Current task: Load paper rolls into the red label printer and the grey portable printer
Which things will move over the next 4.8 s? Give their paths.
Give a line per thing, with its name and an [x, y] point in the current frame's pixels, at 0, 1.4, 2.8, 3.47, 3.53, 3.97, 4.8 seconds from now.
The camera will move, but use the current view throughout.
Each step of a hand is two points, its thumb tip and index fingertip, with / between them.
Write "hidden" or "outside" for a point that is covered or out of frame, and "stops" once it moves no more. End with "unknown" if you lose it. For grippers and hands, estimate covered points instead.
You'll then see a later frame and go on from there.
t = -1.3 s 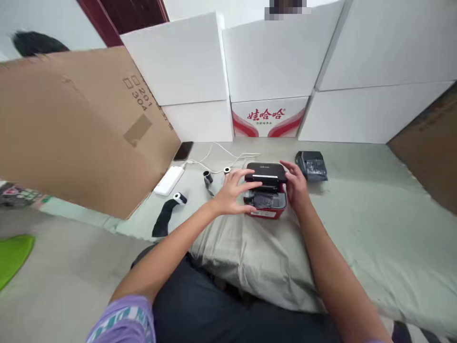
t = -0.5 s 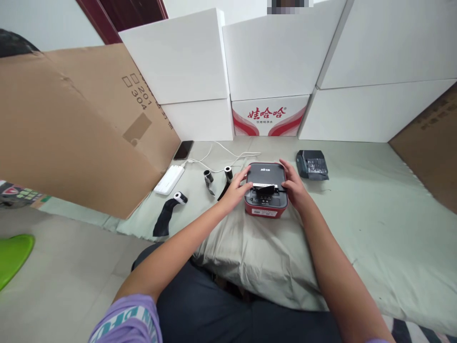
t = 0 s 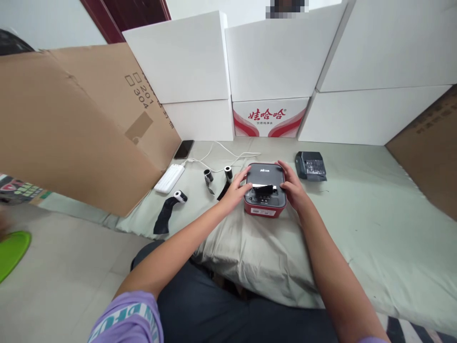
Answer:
white paper roll with dark tail: hidden hidden hidden hidden hidden [265, 178] [188, 215]
right hand: [279, 186]/[277, 162] [280, 183]/[277, 163] [281, 183]/[281, 168] [272, 180]/[267, 181] [269, 182]/[264, 183] [267, 182]/[265, 181] [193, 204]/[187, 197]

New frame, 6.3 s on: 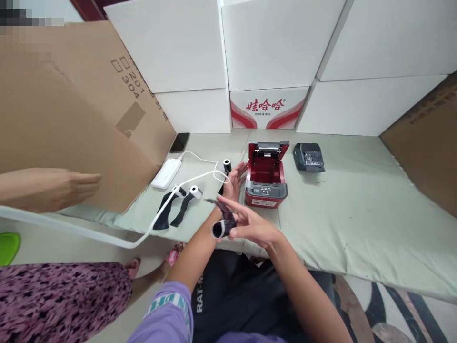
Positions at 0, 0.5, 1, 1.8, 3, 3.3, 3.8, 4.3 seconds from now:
thin black paper roll with wide core: [223, 227] [265, 208] [272, 207] [287, 182] [278, 164] [276, 166] [264, 172] [262, 177]
right hand: [230, 236]/[216, 199] [264, 206]/[247, 188] [278, 215]/[268, 188] [283, 190]/[286, 175] [272, 172]/[267, 159] [272, 172]/[266, 162] [268, 177]/[264, 171] [267, 177]/[264, 177]

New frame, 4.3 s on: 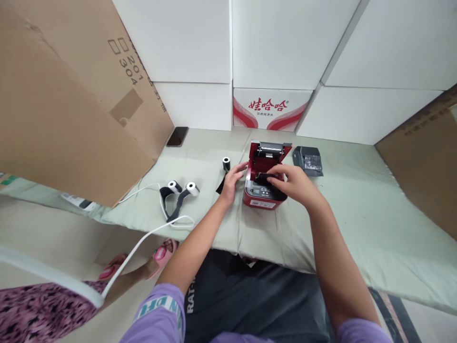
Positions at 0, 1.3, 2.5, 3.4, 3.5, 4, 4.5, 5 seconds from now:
grey portable printer: [308, 161] [308, 161] [308, 161] [308, 161] [308, 161] [308, 161] [305, 160] [311, 177]
left hand: [241, 172]/[249, 163] [261, 173]/[263, 174] [253, 175]/[250, 155] [253, 177]/[247, 156] [253, 177]/[247, 157] [250, 178]/[249, 161] [255, 178]/[251, 163] [254, 195]/[247, 161]
right hand: [269, 178]/[265, 178] [280, 177]/[285, 154] [280, 178]/[284, 159] [279, 180]/[283, 160] [279, 180]/[283, 159] [293, 177]/[296, 164] [293, 163]/[318, 148] [302, 187]/[326, 163]

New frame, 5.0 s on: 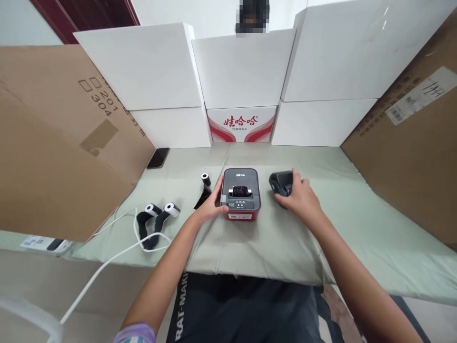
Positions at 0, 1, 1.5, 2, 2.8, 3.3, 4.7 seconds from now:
red label printer: [241, 193] [254, 160] [286, 161] stops
grey portable printer: [282, 183] [284, 210] [284, 210] [285, 210] [240, 199] stops
left hand: [228, 208]/[222, 175] [257, 180]/[244, 159] [288, 175]/[277, 152] [278, 228]/[268, 187] [233, 218]/[233, 182] [234, 215]/[231, 190] [233, 215]/[233, 189]
right hand: [276, 194]/[294, 169] [268, 175]/[267, 150] [295, 170]/[298, 154] [303, 196]/[294, 189] [249, 191]/[249, 181] [250, 192]/[251, 183] [244, 192]/[244, 186]

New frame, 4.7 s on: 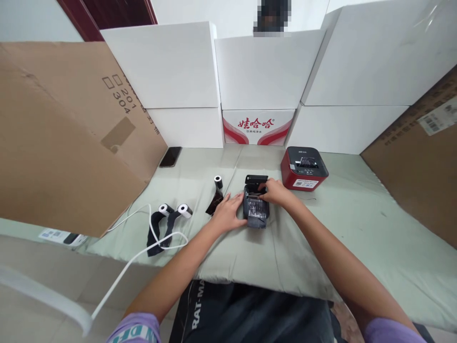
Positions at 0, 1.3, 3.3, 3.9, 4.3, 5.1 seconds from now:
black paper roll with white end: [256, 195] [257, 190] [247, 175] [264, 181] [268, 182] [263, 181]
left hand: [246, 220]/[247, 193] [246, 218]/[248, 193] [252, 219]/[248, 194] [243, 202]/[239, 204] [238, 198]/[238, 202] [247, 217]/[249, 215]
right hand: [258, 197]/[258, 190] [261, 195]/[257, 190] [250, 182]/[255, 174] [265, 186]/[273, 180] [264, 189]/[267, 177] [263, 185]/[268, 171]

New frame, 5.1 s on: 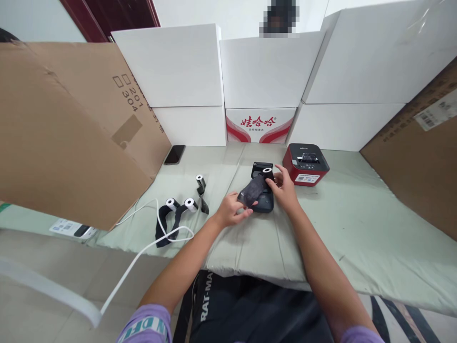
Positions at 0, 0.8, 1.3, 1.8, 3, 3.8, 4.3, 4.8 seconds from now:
grey portable printer: [262, 194] [261, 194] [262, 194] [261, 197] [264, 194] [320, 205] [323, 204] [327, 208]
black paper roll with white end: [266, 175] [261, 185] [261, 187] hidden hidden hidden hidden hidden
left hand: [252, 210]/[253, 208] [253, 210]/[255, 208] [252, 210]/[253, 209] [245, 201]/[254, 186] [240, 199]/[244, 184] [242, 201]/[246, 187] [267, 187]/[267, 178] [298, 158]/[295, 156]
right hand: [266, 179]/[271, 166] [262, 182]/[261, 180] [271, 172]/[271, 166] [265, 186]/[264, 176] [256, 204]/[278, 187] [311, 214]/[330, 201] [313, 214]/[330, 200] [321, 160]/[317, 163]

